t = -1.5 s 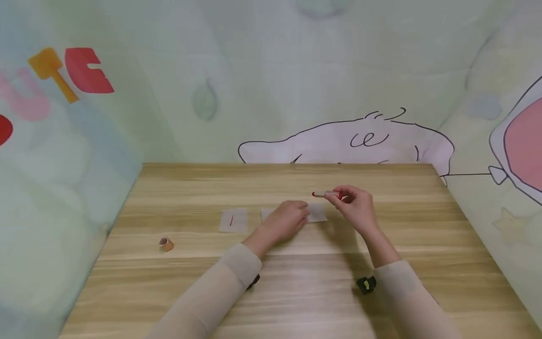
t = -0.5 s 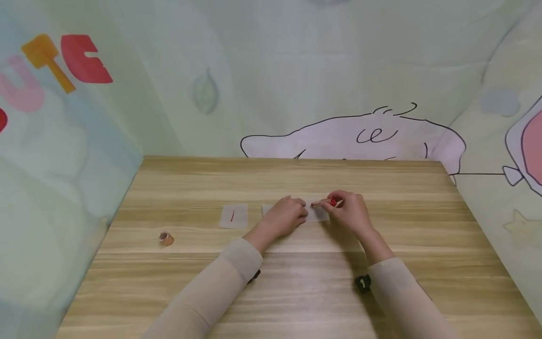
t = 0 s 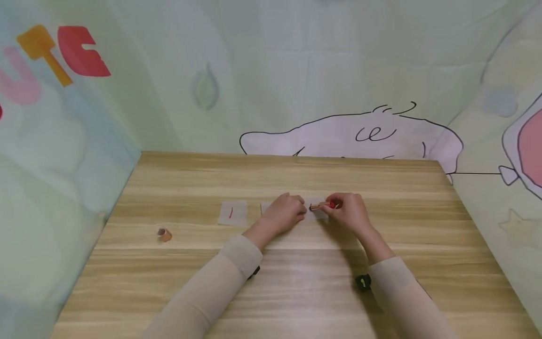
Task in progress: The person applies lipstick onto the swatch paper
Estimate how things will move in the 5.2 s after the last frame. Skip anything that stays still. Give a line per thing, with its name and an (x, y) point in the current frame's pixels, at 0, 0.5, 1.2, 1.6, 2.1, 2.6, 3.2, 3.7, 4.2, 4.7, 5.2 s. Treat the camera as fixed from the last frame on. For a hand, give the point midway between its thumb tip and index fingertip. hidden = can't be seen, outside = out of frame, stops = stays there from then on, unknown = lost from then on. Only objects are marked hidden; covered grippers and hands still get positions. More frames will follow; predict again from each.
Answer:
red lipstick in rose-gold tube: (324, 206) (330, 199) (325, 197) (303, 208) (295, 212) (293, 211) (293, 210) (294, 206) (294, 210) (294, 208) (300, 209)
left hand: (294, 215) (293, 216) (288, 207) (284, 209) (276, 217) (278, 218) (277, 214) (278, 211) (279, 214) (271, 210) (215, 205)
right hand: (312, 206) (321, 198) (317, 197) (295, 207) (286, 212) (288, 211) (288, 208) (289, 205) (287, 207) (285, 208) (291, 208)

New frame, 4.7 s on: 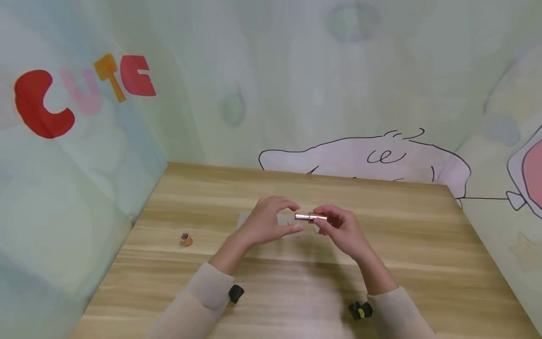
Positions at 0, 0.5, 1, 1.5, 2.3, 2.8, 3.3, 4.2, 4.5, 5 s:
red lipstick in rose-gold tube: (311, 217) (316, 218) (320, 218) (321, 217) (321, 215) (323, 213) (322, 211) (320, 210) (319, 210) (315, 211)
rose-gold lipstick cap: (186, 239) (186, 239) (186, 239) (184, 238) (193, 226) (203, 214) (222, 212) (250, 208) (260, 210) (269, 213)
left hand: (289, 218) (237, 210) (197, 216) (184, 236) (195, 226) (205, 215) (222, 214) (247, 213) (257, 214) (265, 217)
right hand: (302, 217) (307, 216) (311, 217) (312, 217) (312, 215) (314, 212) (313, 210) (311, 209) (310, 210) (307, 211)

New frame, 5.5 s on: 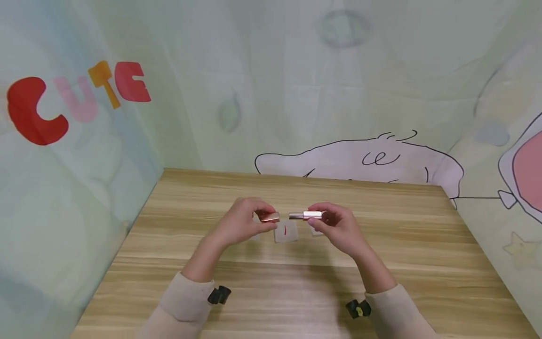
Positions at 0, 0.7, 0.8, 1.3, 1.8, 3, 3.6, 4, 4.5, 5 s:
red lipstick in rose-gold tube: (306, 216) (306, 218) (305, 219) (303, 222) (300, 225) (335, 224) (350, 224) stops
rose-gold lipstick cap: (270, 218) (284, 220) (285, 220) (287, 222) (290, 221) (336, 218) (351, 220) (355, 222) stops
left hand: (267, 224) (279, 226) (280, 227) (281, 228) (284, 225) (329, 222) (343, 223) (346, 224) (346, 225) (337, 220)
right hand: (297, 216) (294, 219) (293, 220) (291, 222) (287, 225) (322, 222) (336, 222) stops

